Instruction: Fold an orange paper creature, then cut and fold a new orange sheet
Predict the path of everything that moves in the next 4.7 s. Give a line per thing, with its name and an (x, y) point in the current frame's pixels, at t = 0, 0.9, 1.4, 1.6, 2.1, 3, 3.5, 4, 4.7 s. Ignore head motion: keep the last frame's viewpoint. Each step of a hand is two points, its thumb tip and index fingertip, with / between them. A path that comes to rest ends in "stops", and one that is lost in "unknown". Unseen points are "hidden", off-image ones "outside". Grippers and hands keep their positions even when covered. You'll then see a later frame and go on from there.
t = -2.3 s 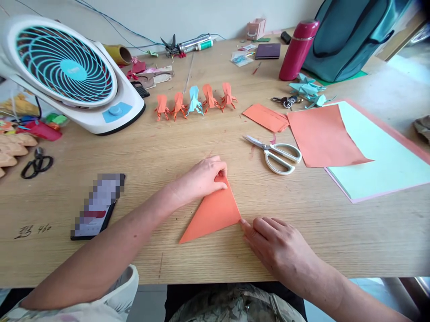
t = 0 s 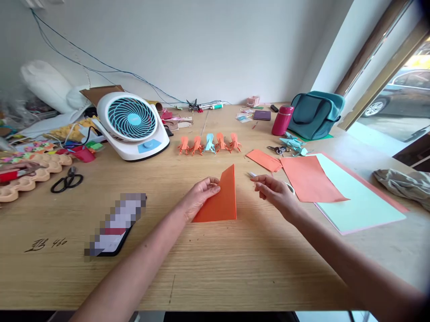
folded orange paper sheet: (220, 202) (203, 194) (206, 195) (210, 199) (219, 208) (233, 169) (217, 168) (207, 165) (207, 169)
white-handled scissors: (286, 186) (267, 183) (265, 183) (264, 180) (258, 186) (273, 181) (262, 184) (245, 200) (245, 200)
left hand: (222, 189)/(219, 185) (213, 191)/(216, 196) (212, 193)/(219, 197) (219, 200)/(223, 207) (224, 206)/(234, 210) (221, 172)/(234, 175) (211, 170)/(217, 167) (203, 169)/(206, 164) (219, 173)/(219, 173)
right hand: (256, 184)/(251, 183) (270, 187)/(269, 184) (268, 188)/(272, 191) (260, 187)/(260, 188) (247, 201)/(253, 199) (257, 185)/(261, 189) (255, 186)/(249, 193) (249, 199)/(235, 219) (246, 199)/(235, 219)

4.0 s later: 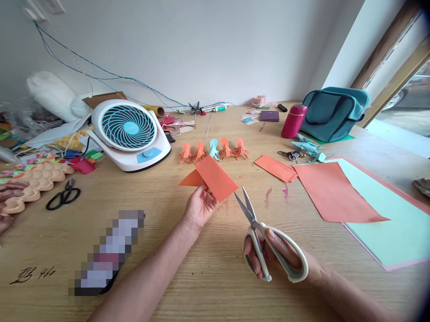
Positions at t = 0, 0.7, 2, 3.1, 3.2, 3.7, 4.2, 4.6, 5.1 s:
folded orange paper sheet: (212, 178) (211, 184) (207, 182) (212, 183) (212, 183) (217, 186) (219, 188) stops
left hand: (207, 182)/(211, 176) (226, 190)/(225, 189) (223, 192)/(221, 185) (228, 197)/(227, 190) (228, 197)/(227, 191) (234, 201)/(234, 192) (237, 205)/(237, 195) (240, 207)/(238, 196) (240, 208)/(239, 198)
right hand: (265, 230)/(248, 254) (262, 229)/(248, 254) (258, 235)/(250, 258) (258, 235)/(253, 262) (258, 235)/(252, 262) (258, 233)/(251, 257) stops

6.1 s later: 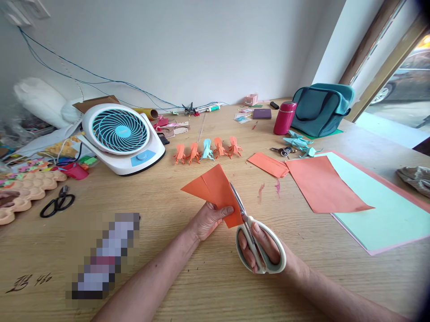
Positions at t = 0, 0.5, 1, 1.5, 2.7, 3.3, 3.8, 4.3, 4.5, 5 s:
folded orange paper sheet: (216, 190) (216, 190) (217, 192) (198, 179) (234, 206) (224, 234) (231, 238) (242, 212) (242, 216) (220, 196)
white-handled scissors: (253, 231) (253, 230) (253, 229) (252, 234) (279, 198) (265, 208) (264, 210) (275, 201) (272, 205) (272, 208)
left hand: (235, 209)/(235, 203) (237, 210)/(238, 206) (241, 214)/(241, 210) (215, 189)/(213, 186) (243, 228)/(248, 219) (230, 206)/(238, 193) (227, 203)/(238, 190) (237, 202)/(226, 199) (239, 205)/(236, 193) (216, 186)/(219, 183)
right hand: (249, 223)/(243, 248) (250, 223)/(242, 247) (252, 221)/(244, 245) (247, 230)/(246, 254) (258, 206)/(262, 202) (250, 217)/(250, 218) (245, 223)/(252, 218) (257, 210)/(265, 209) (256, 213)/(263, 211) (265, 209)/(254, 213)

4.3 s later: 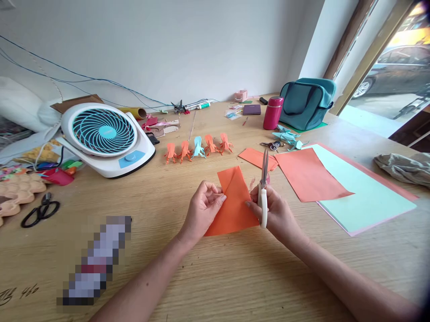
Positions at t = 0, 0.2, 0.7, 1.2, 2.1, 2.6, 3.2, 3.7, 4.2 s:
folded orange paper sheet: (232, 206) (232, 210) (211, 192) (199, 190) (200, 191) (199, 189) (204, 190) stops
white-handled scissors: (263, 193) (260, 197) (260, 200) (246, 233) (243, 235) (242, 236) (244, 229) (247, 224) (246, 223)
left hand: (227, 196)/(217, 195) (230, 199)/(226, 188) (206, 183)/(210, 179) (195, 180)/(201, 177) (196, 180)/(201, 176) (193, 180)/(198, 175) (199, 181)/(201, 178) (203, 183)/(203, 179) (202, 182)/(199, 175)
right hand: (247, 203)/(254, 201) (246, 206)/(253, 204) (253, 201)/(243, 206) (240, 227)/(228, 254) (238, 230)/(225, 252) (236, 231)/(224, 254) (239, 225)/(228, 248) (241, 218)/(231, 241) (240, 217)/(238, 242)

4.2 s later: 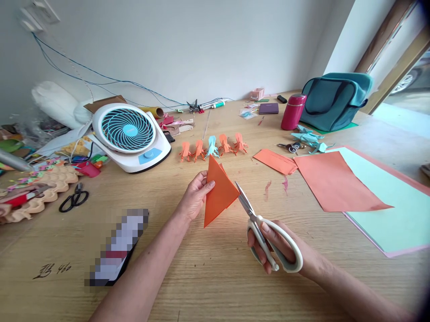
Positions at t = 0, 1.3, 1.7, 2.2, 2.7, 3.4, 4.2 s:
folded orange paper sheet: (219, 191) (221, 191) (223, 192) (224, 194) (228, 198) stops
left hand: (217, 183)/(214, 175) (219, 184)/(217, 175) (221, 186)/(219, 176) (223, 186)/(220, 175) (227, 190)/(226, 177) (227, 190)/(226, 178) (224, 188)/(223, 177)
right hand: (259, 223)/(254, 249) (256, 223)/(253, 248) (255, 223)/(253, 248) (254, 222)/(252, 247) (255, 222)/(250, 243) (252, 223)/(252, 242) (254, 219)/(253, 237)

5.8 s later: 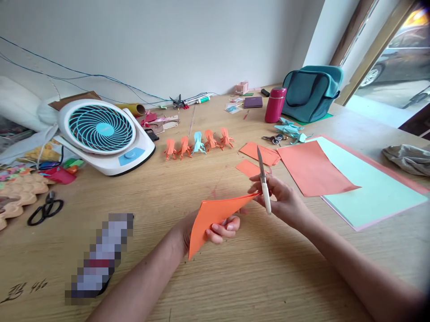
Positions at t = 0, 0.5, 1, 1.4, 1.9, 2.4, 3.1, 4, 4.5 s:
folded orange paper sheet: (212, 216) (211, 210) (219, 200) (223, 193) (224, 184) (245, 198) (222, 219) (219, 234) (218, 235)
white-handled scissors: (264, 183) (268, 182) (269, 181) (272, 181) (276, 178) (267, 183) (254, 206) (254, 228) (253, 228)
left hand: (231, 211)/(247, 214) (231, 208)/(243, 217) (223, 192)/(243, 202) (221, 198)/(231, 192) (223, 194)/(233, 187) (238, 226)/(244, 184) (223, 192)/(227, 192) (225, 193)/(221, 197) (224, 193)/(220, 199)
right hand: (253, 197)/(251, 182) (253, 201)/(251, 187) (255, 190)/(255, 185) (258, 186)/(259, 185) (263, 183)/(261, 184) (252, 194)/(260, 193) (243, 212)/(245, 215) (240, 232)/(250, 246) (245, 235)/(251, 245)

